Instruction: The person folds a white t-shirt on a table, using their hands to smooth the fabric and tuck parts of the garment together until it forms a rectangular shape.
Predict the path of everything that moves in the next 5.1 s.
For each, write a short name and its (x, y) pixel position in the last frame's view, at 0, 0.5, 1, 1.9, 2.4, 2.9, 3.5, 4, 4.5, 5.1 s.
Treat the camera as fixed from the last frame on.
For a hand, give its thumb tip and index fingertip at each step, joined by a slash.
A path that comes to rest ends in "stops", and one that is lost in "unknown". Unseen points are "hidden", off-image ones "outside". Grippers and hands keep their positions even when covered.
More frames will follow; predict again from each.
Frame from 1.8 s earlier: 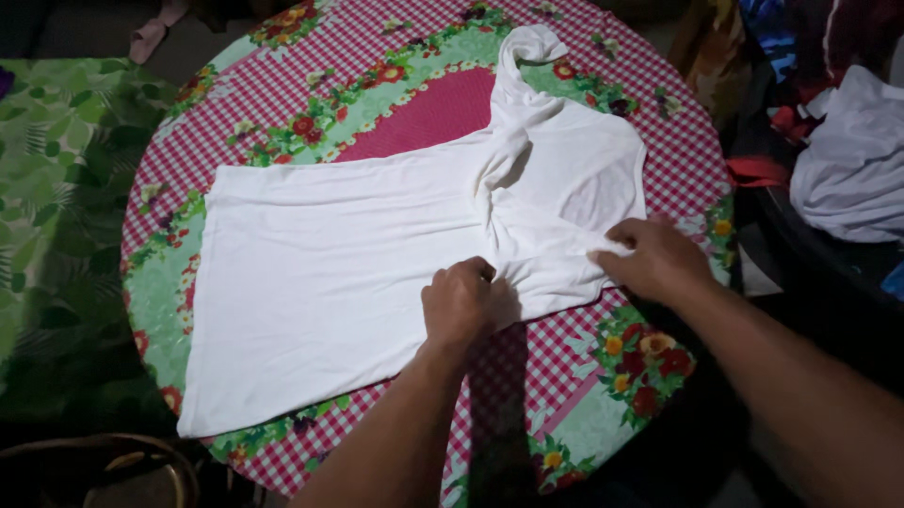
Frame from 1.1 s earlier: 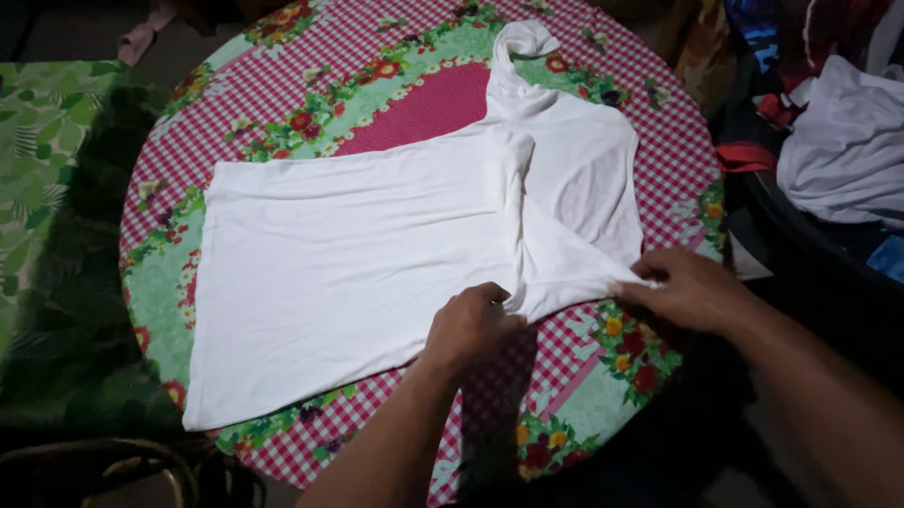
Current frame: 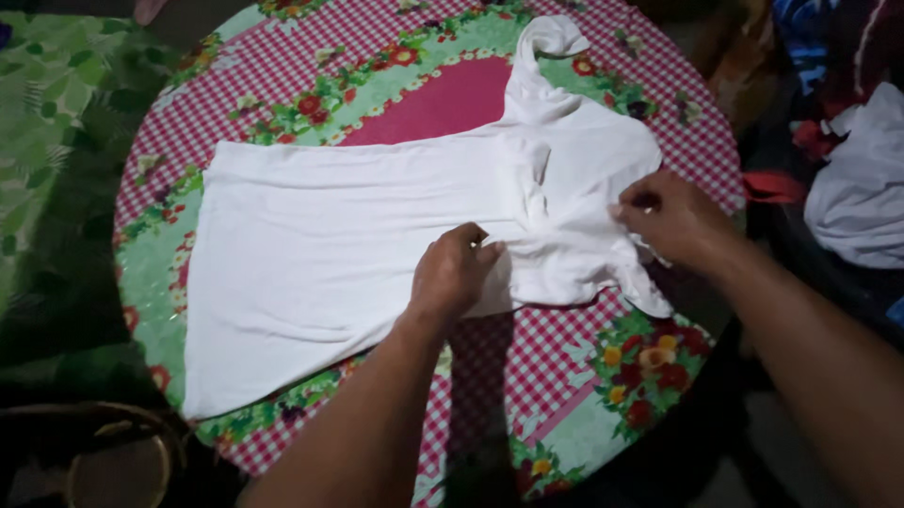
white t-shirt: (427, 233) (434, 224) (436, 224) (407, 234) (406, 227) (391, 225) (390, 227) (375, 229) (367, 231) (364, 230)
left hand: (500, 247)/(482, 239) (498, 258)/(484, 248) (499, 271)/(479, 253) (256, 368)/(249, 362) (231, 275)/(238, 267) (219, 301)/(209, 266) (216, 295)/(217, 276) (207, 299)/(196, 272) (218, 305)/(219, 283) (271, 342)/(268, 303)
right hand: (613, 218)/(629, 213) (671, 268)/(678, 260) (547, 258)/(540, 239) (442, 316)/(440, 300) (434, 295)/(447, 266) (427, 318)/(429, 285) (356, 347)/(364, 300) (359, 346)/(363, 300) (359, 348)/(367, 298) (369, 337)/(384, 295)

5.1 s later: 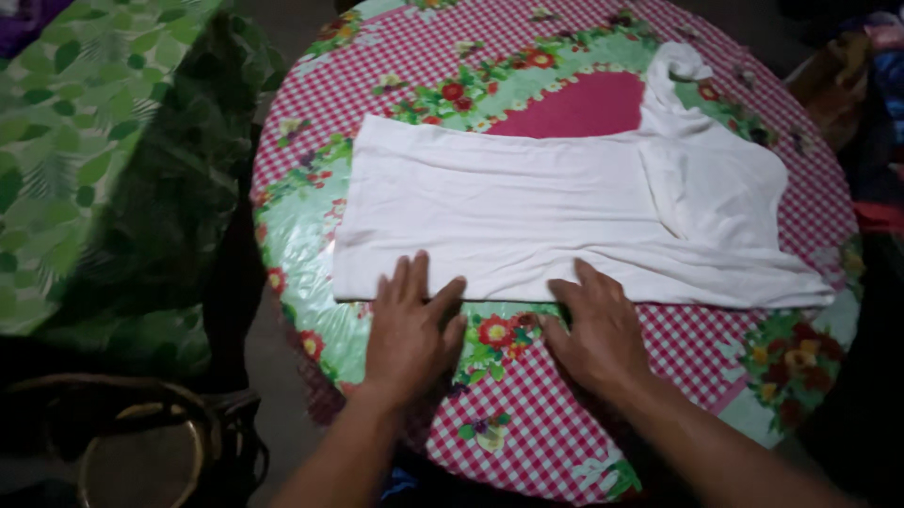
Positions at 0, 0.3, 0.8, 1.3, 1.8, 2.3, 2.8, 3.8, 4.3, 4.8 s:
white t-shirt: (565, 214) (568, 221) (567, 216) (579, 214) (578, 212) (589, 216) (578, 213) (603, 210) (599, 208) (609, 207)
left hand: (460, 316)/(457, 277) (467, 328)/(460, 279) (584, 292)/(588, 269) (600, 285)/(594, 239) (667, 285)/(670, 257) (701, 287)/(698, 273) (696, 306)/(701, 266) (583, 278)/(585, 249) (657, 292)/(658, 264) (646, 286)/(634, 248)
right hand: (544, 321)/(556, 282) (602, 322)/(623, 292) (655, 245)/(653, 236) (679, 228)/(684, 216) (745, 246)/(746, 239) (698, 216)/(712, 205) (752, 163)/(757, 146) (665, 283)/(664, 250) (670, 229)/(668, 228) (645, 233)/(643, 231)

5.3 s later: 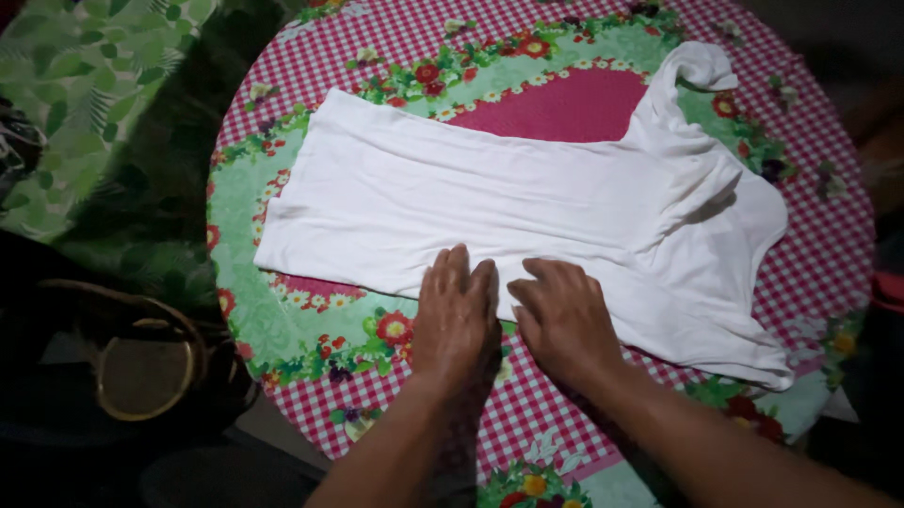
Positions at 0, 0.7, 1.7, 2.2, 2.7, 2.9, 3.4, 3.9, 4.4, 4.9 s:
white t-shirt: (534, 226) (487, 231) (480, 225) (487, 226) (501, 228) (495, 220) (510, 225) (524, 224) (522, 225) (512, 231)
left hand: (494, 297)/(487, 258) (428, 299)/(417, 252) (301, 268)/(277, 229) (330, 251)/(310, 208) (454, 291)/(456, 251) (522, 303)/(527, 265) (584, 274)/(580, 243) (654, 307)/(652, 293) (614, 264)/(615, 293) (619, 277)/(588, 292)
right hand: (519, 313)/(515, 288) (464, 329)/(474, 273) (424, 340)/(432, 271) (425, 341)/(436, 271) (580, 273)/(593, 257) (608, 307)/(620, 289) (681, 253)/(688, 255) (698, 203)/(723, 189) (645, 318)/(662, 319) (693, 314)/(681, 335)

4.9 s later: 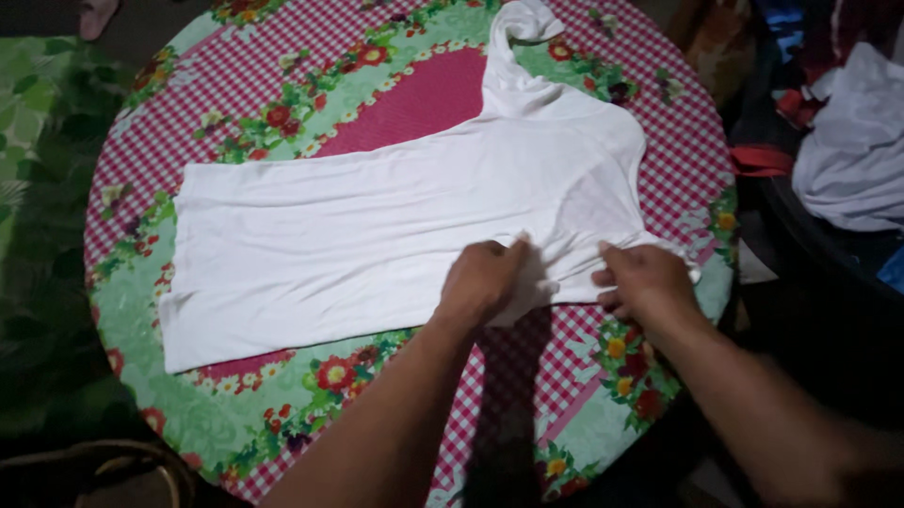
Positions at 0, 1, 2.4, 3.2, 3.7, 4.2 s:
left hand: (525, 238)/(509, 261) (531, 226)/(526, 252) (480, 278)/(463, 289) (458, 259)/(432, 251) (439, 257)/(427, 276) (400, 259)/(385, 240)
right hand: (603, 247)/(603, 270) (601, 223)/(588, 236) (538, 284)/(562, 279) (545, 268)/(543, 274) (566, 255)/(559, 261) (551, 258)/(547, 267)

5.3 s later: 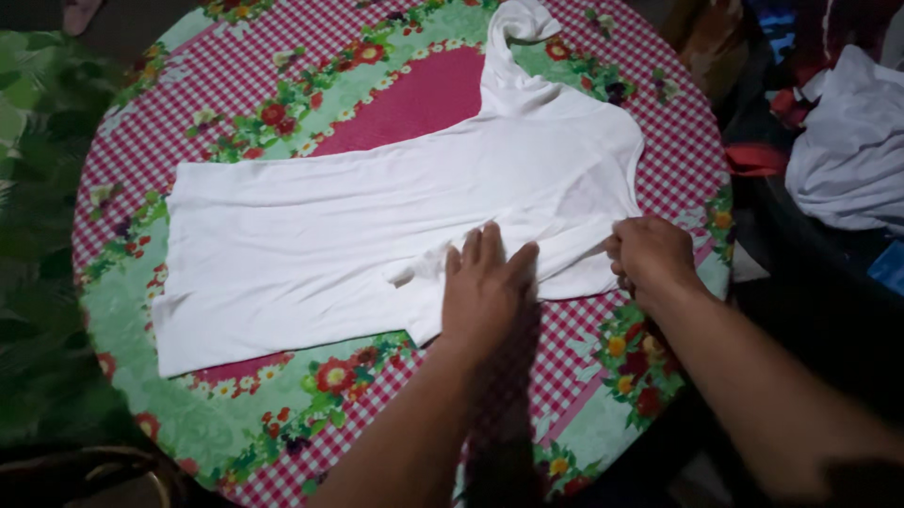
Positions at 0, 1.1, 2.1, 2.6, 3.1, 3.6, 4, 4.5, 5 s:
left hand: (528, 284)/(534, 252) (605, 256)/(600, 248) (426, 322)/(392, 281) (397, 266)/(386, 265) (409, 294)/(393, 305) (395, 286)/(379, 296) (393, 263)/(382, 270) (393, 256)/(374, 241) (377, 256)/(345, 232)
right hand: (618, 230)/(612, 235) (639, 232)/(650, 218) (509, 290)/(505, 239) stops

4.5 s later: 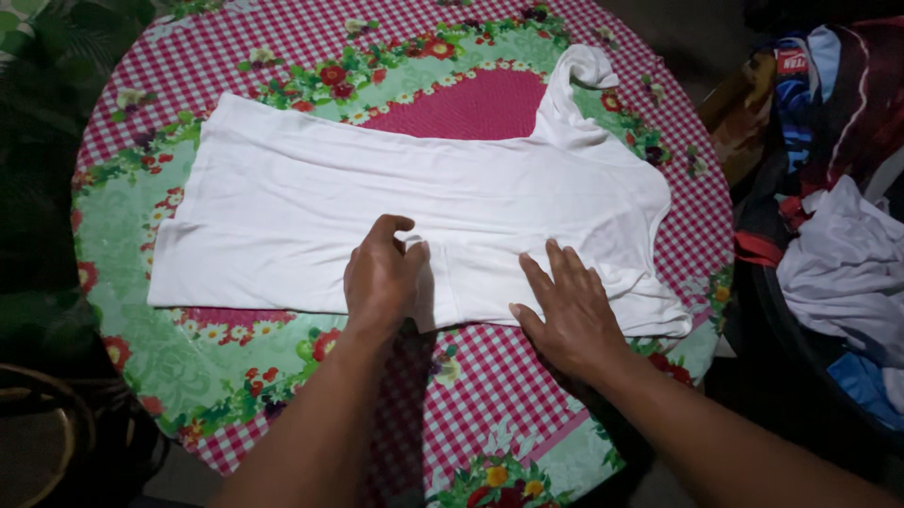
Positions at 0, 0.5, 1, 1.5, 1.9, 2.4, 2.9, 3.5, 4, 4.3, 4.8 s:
white t-shirt: (424, 223) (423, 224) (429, 223) (435, 232) (438, 240) (429, 271) (428, 277) (429, 283) stops
left hand: (424, 243)/(405, 223) (409, 238)/(384, 205) (440, 319)/(425, 259) (293, 304)/(255, 258) (287, 326)/(241, 275) (267, 361)/(223, 306) (272, 362)/(229, 301) (313, 313)/(284, 254) (296, 283)/(270, 232) (380, 232)/(372, 198) (561, 201)/(552, 167)
right hand: (517, 307)/(529, 256) (518, 307)/(532, 252) (508, 326)/(539, 263) (482, 354)/(511, 284) (475, 369)/(512, 297) (459, 410)/(502, 332) (465, 419)/(504, 342) (436, 322)/(458, 272) (453, 251)/(465, 222) (555, 189)/(562, 181) (601, 206)/(617, 193)

